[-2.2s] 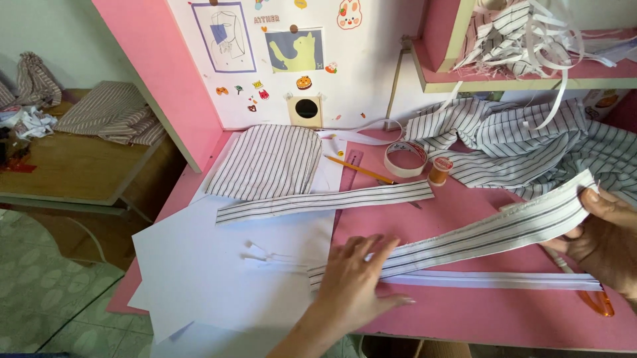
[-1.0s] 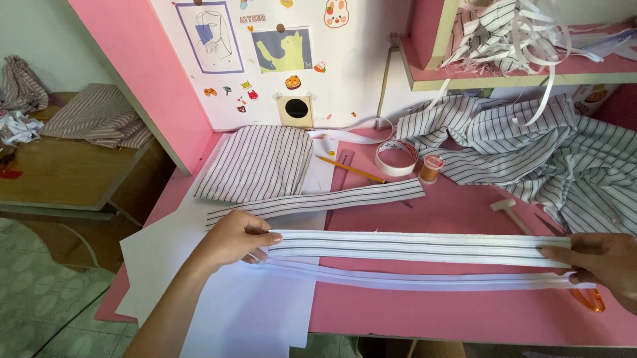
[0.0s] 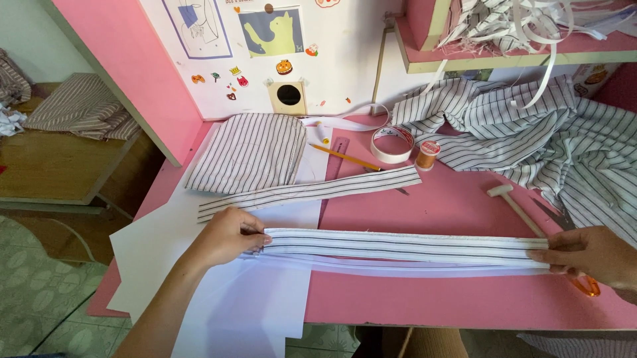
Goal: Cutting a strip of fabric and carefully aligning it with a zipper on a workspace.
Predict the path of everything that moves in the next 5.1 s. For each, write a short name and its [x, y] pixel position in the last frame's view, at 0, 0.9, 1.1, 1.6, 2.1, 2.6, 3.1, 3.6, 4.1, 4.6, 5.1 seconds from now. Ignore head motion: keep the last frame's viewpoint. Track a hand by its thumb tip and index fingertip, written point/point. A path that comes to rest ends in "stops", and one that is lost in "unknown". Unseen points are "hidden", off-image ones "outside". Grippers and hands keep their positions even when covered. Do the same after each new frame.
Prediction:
long striped fabric strip: [402, 247] [406, 244] [405, 245] [408, 248] [407, 251] [401, 246] [393, 241] stops
left hand: [272, 241]/[268, 247] [267, 239]/[266, 247] [267, 239]/[268, 242] [270, 242]/[272, 230] [274, 248]/[276, 248] [271, 250]/[279, 246] [278, 256]/[282, 242] [276, 256]/[280, 240] [275, 257]/[278, 240] [299, 232]/[305, 220] [340, 228]/[335, 229]
right hand: [534, 255]/[535, 257] [553, 250]/[548, 245] [551, 252]/[546, 243] [549, 257]/[548, 250] [545, 254]/[544, 237] [553, 241]/[549, 233] [533, 238]/[529, 235] [532, 236]/[529, 232] [529, 240]/[530, 233] [450, 282]/[454, 269] [336, 304]/[338, 253]

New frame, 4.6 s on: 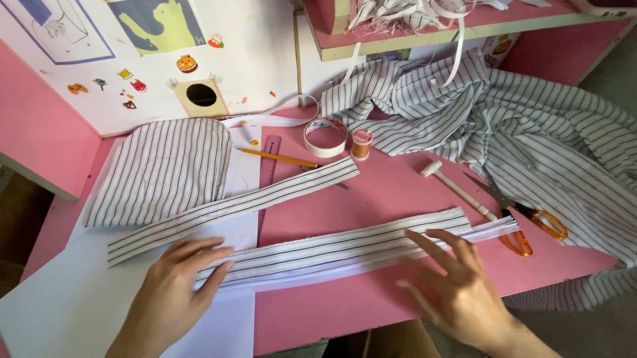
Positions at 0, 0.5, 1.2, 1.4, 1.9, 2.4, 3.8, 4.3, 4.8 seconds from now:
left hand: [228, 266]/[234, 248] [277, 249]/[274, 248] [272, 250]/[269, 256] [274, 250]/[271, 255] [274, 250]/[272, 254] [275, 251]/[272, 256] [248, 290]/[255, 256] [211, 276]/[212, 256] [234, 275]/[245, 259]
right hand: [400, 285]/[401, 270] [283, 340]/[278, 280] [273, 333]/[274, 279] [272, 333]/[274, 279] [275, 331]/[274, 276] [274, 333]/[276, 277] [274, 335]/[276, 276] [276, 336]/[275, 278] [342, 313]/[345, 254]

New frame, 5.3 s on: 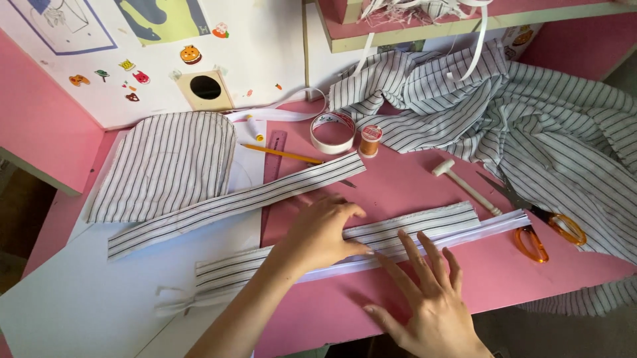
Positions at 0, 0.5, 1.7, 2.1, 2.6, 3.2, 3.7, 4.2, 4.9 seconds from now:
long striped fabric strip: [344, 244] [349, 242] [352, 227] [325, 218] [345, 232] [345, 232] [336, 242] stops
left hand: [370, 253]/[362, 218] [375, 228]/[370, 236] [362, 214]/[367, 220] [328, 202]/[330, 208] [346, 231]/[339, 228] [341, 240]/[344, 228] [357, 244]/[360, 226] [359, 248]/[361, 233] [355, 248]/[373, 223]
right hand: [365, 307]/[381, 253] [372, 301]/[390, 257] [375, 302]/[393, 253] [375, 307]/[391, 257] [380, 308]/[392, 255] [318, 338]/[333, 260] [331, 322]/[350, 257] [401, 282]/[423, 236] [427, 264]/[438, 227]

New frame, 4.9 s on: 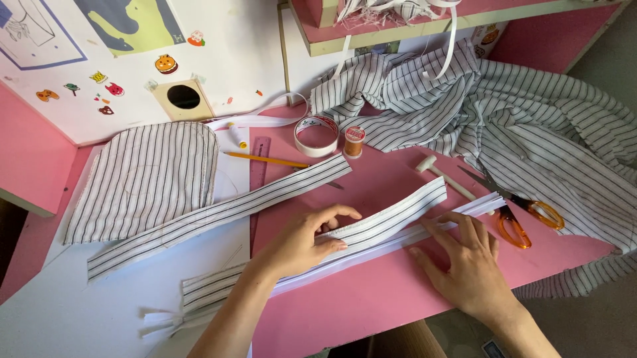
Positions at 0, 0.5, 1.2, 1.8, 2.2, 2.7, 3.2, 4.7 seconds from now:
long striped fabric strip: [324, 246] [330, 243] [332, 246] [331, 246] [334, 245] [334, 253] [353, 246] [361, 295]
white zipper: [334, 262] [335, 262] [337, 263] [337, 264] [345, 264] [345, 264] [345, 264] [365, 269]
left hand: [343, 247]/[359, 220] [344, 246]/[359, 222] [342, 251]/[364, 237] [343, 251]/[363, 237] [342, 251]/[362, 238] [381, 267]/[382, 235] [390, 263]/[396, 225] [285, 295]/[275, 283]
right hand: [414, 258]/[422, 220] [437, 228]/[437, 210] [445, 197]/[454, 190] [449, 200]/[453, 190] [462, 207]/[458, 184] [394, 288]/[402, 224] [445, 260]/[463, 212] [457, 268]/[450, 262]

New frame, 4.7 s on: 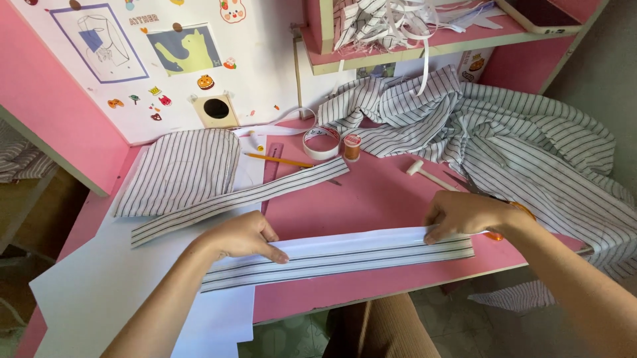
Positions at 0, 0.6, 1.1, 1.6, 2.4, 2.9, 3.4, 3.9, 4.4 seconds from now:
long striped fabric strip: [343, 262] [318, 219] [341, 235] [340, 238] [341, 236] [376, 231] [231, 220] [94, 239] outside
white zipper: [348, 242] [328, 214] [347, 250] [351, 247] [350, 248] [360, 252] [343, 236] [337, 239] [344, 254]
left hand: [283, 260]/[276, 254] [218, 228]/[228, 222] [358, 224]/[361, 203] [440, 221]/[428, 226] [439, 212]/[447, 214] [365, 178]/[366, 188] [68, 184]/[81, 202] unknown
right hand: [424, 242]/[421, 240] [441, 202]/[436, 196] [457, 239]/[463, 228] [452, 246]/[458, 232] [455, 246]/[459, 217] [459, 250]/[459, 218] [458, 255]/[456, 222] [456, 252]/[452, 218] [378, 269]/[388, 224]

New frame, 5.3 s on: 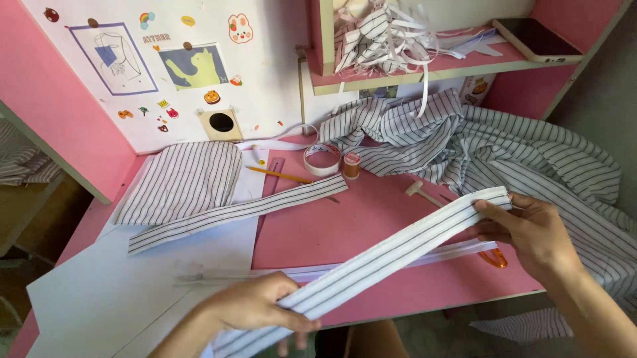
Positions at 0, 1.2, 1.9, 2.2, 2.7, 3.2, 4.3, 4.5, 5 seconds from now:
long striped fabric strip: [373, 264] [336, 249] [339, 249] [340, 252] [342, 251] [341, 250] [345, 256] stops
left hand: [313, 331]/[316, 328] [210, 271]/[212, 278] [214, 273]/[210, 286] [215, 277]/[209, 288] [215, 278]/[209, 288] [211, 273]/[210, 282] [212, 277]/[196, 288] stops
right hand: [478, 207]/[473, 204] [450, 232]/[445, 234] [454, 232]/[452, 235] [456, 233]/[457, 240] [460, 232]/[458, 240] [463, 232]/[456, 234] [464, 236]/[461, 241] [462, 237]/[459, 241] [462, 238]/[462, 246]

